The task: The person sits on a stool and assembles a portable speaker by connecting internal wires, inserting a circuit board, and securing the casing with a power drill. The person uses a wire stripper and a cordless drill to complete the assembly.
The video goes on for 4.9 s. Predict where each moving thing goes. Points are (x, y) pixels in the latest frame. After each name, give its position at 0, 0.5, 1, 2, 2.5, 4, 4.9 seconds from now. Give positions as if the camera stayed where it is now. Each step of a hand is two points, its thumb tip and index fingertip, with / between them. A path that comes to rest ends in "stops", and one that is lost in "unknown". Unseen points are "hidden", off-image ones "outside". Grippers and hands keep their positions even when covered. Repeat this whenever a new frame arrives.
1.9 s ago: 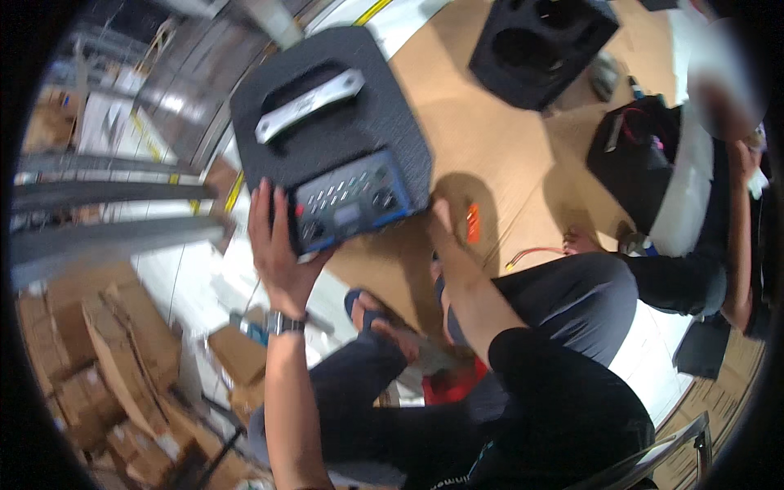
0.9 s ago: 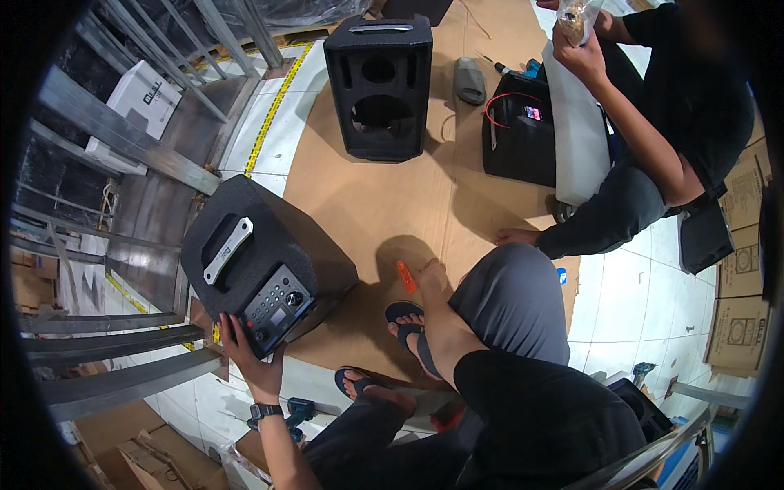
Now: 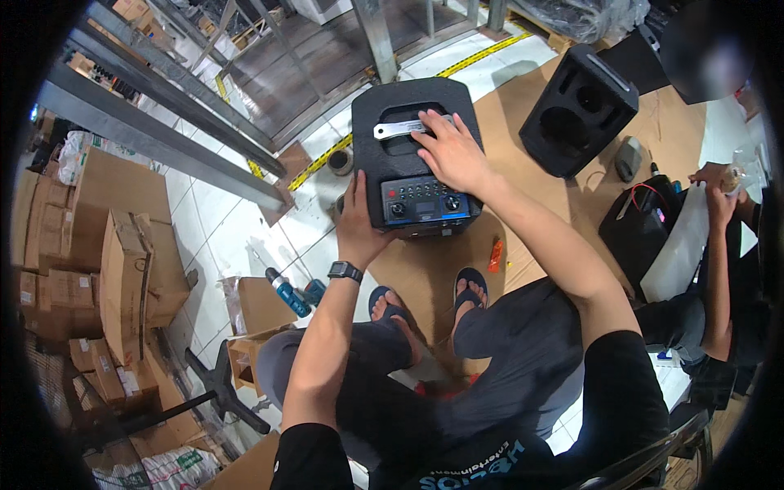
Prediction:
black portable speaker with blue-trimmed panel: (414, 159) (420, 184) (404, 260) (412, 243) (419, 212) (459, 179) (435, 233)
left hand: (400, 231)/(357, 171) (404, 263)/(364, 207) (394, 375)/(363, 324) (372, 280)/(347, 221) (373, 187)/(337, 173) (360, 233)/(380, 223) (341, 283)/(357, 279)
right hand: (424, 154)/(418, 129) (399, 179)/(394, 160) (384, 280)/(375, 246) (380, 188)/(387, 172) (403, 177)/(411, 135) (480, 111)/(487, 120) (445, 172)/(456, 169)

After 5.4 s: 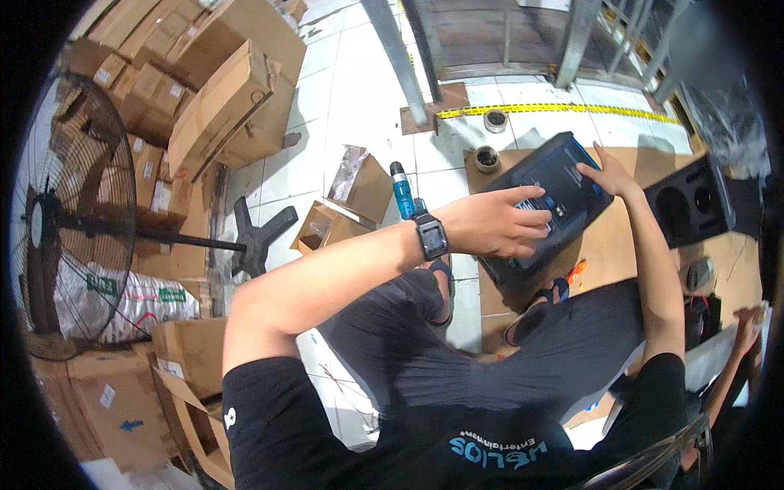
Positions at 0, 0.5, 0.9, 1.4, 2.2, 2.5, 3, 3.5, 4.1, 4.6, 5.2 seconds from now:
teal cordless drill: (403, 196) (403, 196) (403, 196) (403, 196) (403, 196) (403, 196) (403, 196) (403, 196) (403, 196) (403, 196) (416, 211)
small round cup of screws: (486, 159) (486, 159) (486, 159) (478, 176) (472, 190) (473, 189) (469, 190) (479, 182) stops
left hand: (507, 245)/(525, 247) (501, 157)/(515, 144) (459, 170)/(456, 149) (480, 187)/(477, 187) (466, 187)/(463, 190) (465, 187)/(463, 188) (464, 187)/(462, 190) (462, 150)/(456, 155) (378, 172)/(378, 177) (395, 176)/(385, 180) (417, 193)/(408, 195)
right hand: (578, 172)/(597, 144) (602, 216)/(605, 194) (636, 234)/(632, 221) (624, 241)/(619, 221) (617, 245)/(612, 223) (615, 244)/(609, 222) (608, 241)/(601, 216) (589, 229)/(582, 204) (581, 212)/(585, 189) (523, 288)/(523, 282) (513, 299)/(510, 290)

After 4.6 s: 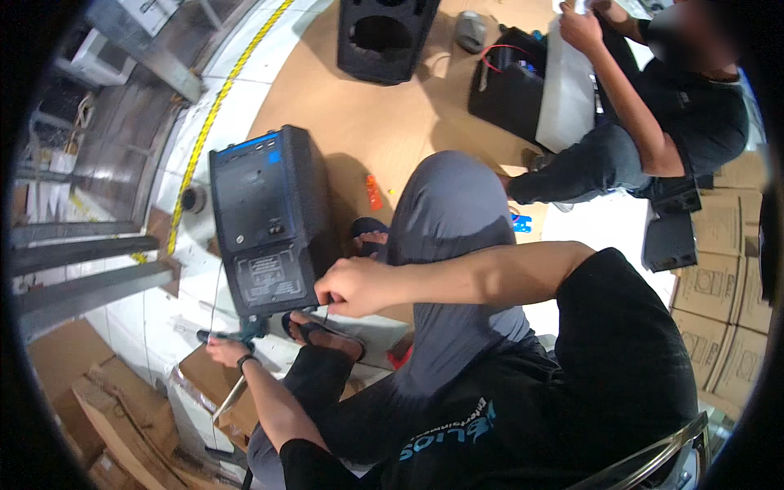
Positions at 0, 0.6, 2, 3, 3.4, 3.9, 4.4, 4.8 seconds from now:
teal cordless drill: (239, 336) (243, 341) (484, 335) (486, 404) (455, 361) (439, 275) (389, 166) (349, 168)
small black screw: hidden hidden (228, 489) (225, 471) (201, 417) (200, 322) (290, 220) (303, 218)
left hand: (208, 335)/(211, 343) (228, 327)/(228, 335) outside/(218, 489) (218, 482)/(222, 463) (183, 429)/(190, 405) (186, 327)/(195, 314) (290, 232)/(287, 220) (308, 241)/(300, 220)
right hand: (339, 313)/(334, 306) (351, 317)/(342, 311) (454, 353)/(424, 344) (473, 409)/(431, 392) (451, 383)/(412, 360) (437, 304)/(400, 286) (410, 221)/(390, 201) (384, 215)/(369, 200)

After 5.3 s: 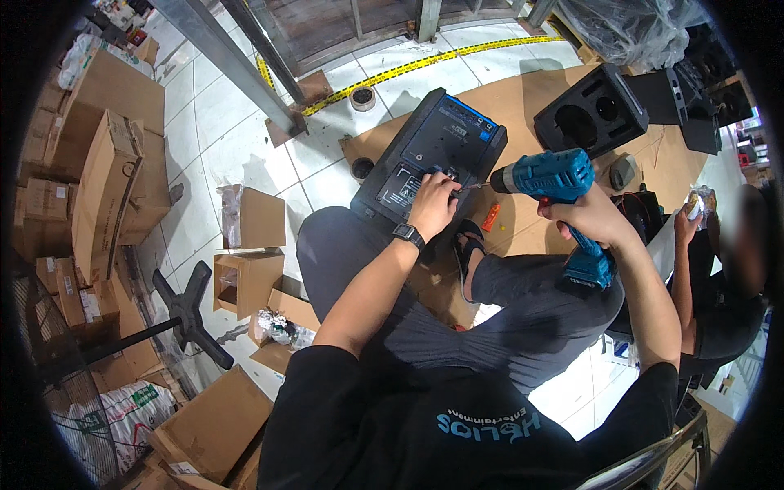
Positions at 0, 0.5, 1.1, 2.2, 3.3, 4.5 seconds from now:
teal cordless drill: (548, 178) (518, 152) (533, 137) (530, 129) (528, 131) (530, 153)
left hand: (453, 201)/(456, 188) (535, 154)/(541, 131) (558, 147)/(553, 134) (564, 143)/(556, 123) (558, 141)/(549, 128) (549, 171)/(551, 138)
right hand: (548, 213)/(545, 197) (511, 204)/(511, 192) (527, 197)/(533, 191) (527, 190)/(535, 185) (519, 194)/(529, 185) (523, 207)/(519, 169)

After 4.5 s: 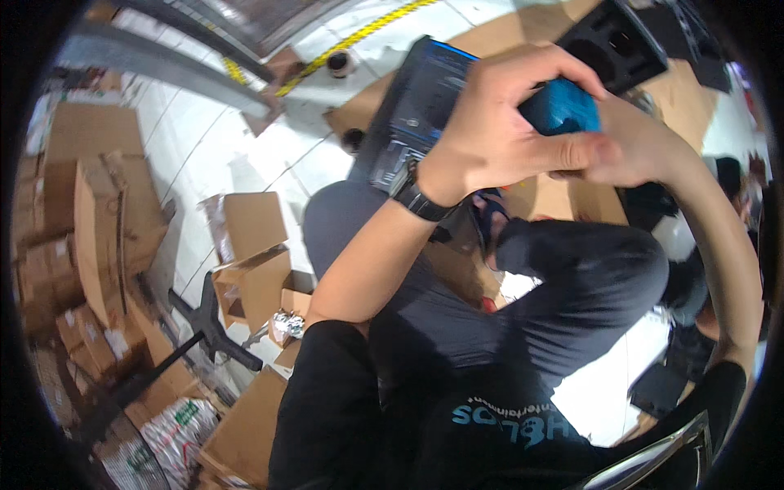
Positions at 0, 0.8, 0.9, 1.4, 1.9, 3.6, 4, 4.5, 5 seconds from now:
teal cordless drill: (561, 110) (567, 162) (579, 171) (558, 164) (559, 167) (603, 201) (589, 182) (492, 88) (468, 70)
small black screw: hidden hidden hidden hidden hidden (396, 100) (391, 101) (398, 116) (391, 124)
left hand: (594, 141)/(593, 91) (355, 144)/(355, 145) (357, 145)/(356, 147) (349, 141)/(346, 136) (385, 96)/(392, 92) (377, 104)/(391, 97) (379, 101)/(388, 98) (394, 124)/(398, 116) (390, 139)/(390, 124)
right hand: (555, 184)/(544, 130) (548, 166)/(558, 156) (553, 173)/(565, 166) (551, 166)/(546, 146) (574, 186)/(553, 144) (588, 202)/(579, 161) (588, 188)/(562, 131) (508, 133)/(504, 106) (488, 116)/(490, 106)

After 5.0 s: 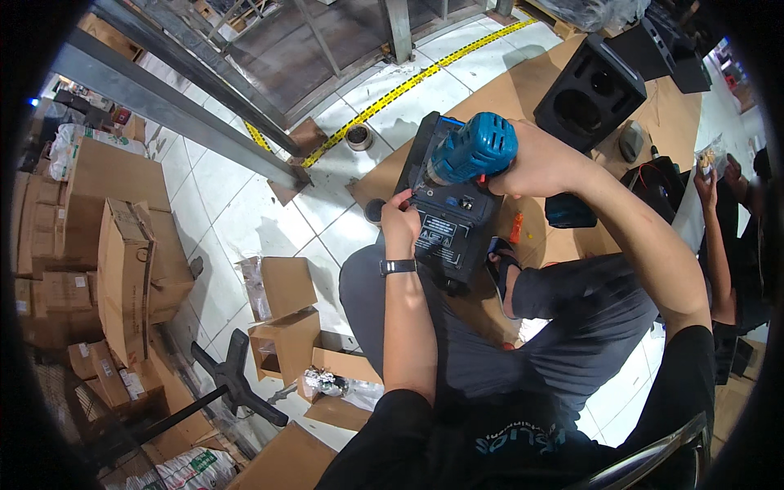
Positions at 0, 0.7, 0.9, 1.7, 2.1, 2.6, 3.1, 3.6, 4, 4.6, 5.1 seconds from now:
teal cordless drill: (475, 149) (332, 131) (328, 129) (401, 121) (406, 125) (404, 127) (401, 129) (394, 136) (392, 135) (478, 165) (508, 158)
left hand: (411, 208)/(409, 194) (372, 159)/(364, 145) (344, 124)/(323, 113) (395, 109)/(386, 82) (405, 114)/(397, 86) (401, 124)/(393, 95) (397, 128)/(383, 99) (394, 139)/(372, 103) (392, 142)/(373, 103) (363, 188)/(357, 188) (379, 212)/(379, 213)
right hand: (493, 185)/(494, 176) (389, 171)/(390, 158) (363, 147)/(364, 148) (435, 176)/(446, 169) (441, 175)/(452, 168) (442, 178)/(451, 169) (443, 177)/(451, 168) (436, 181)/(454, 176) (439, 182)/(454, 174) (494, 198)/(489, 158) (512, 189)/(503, 160)

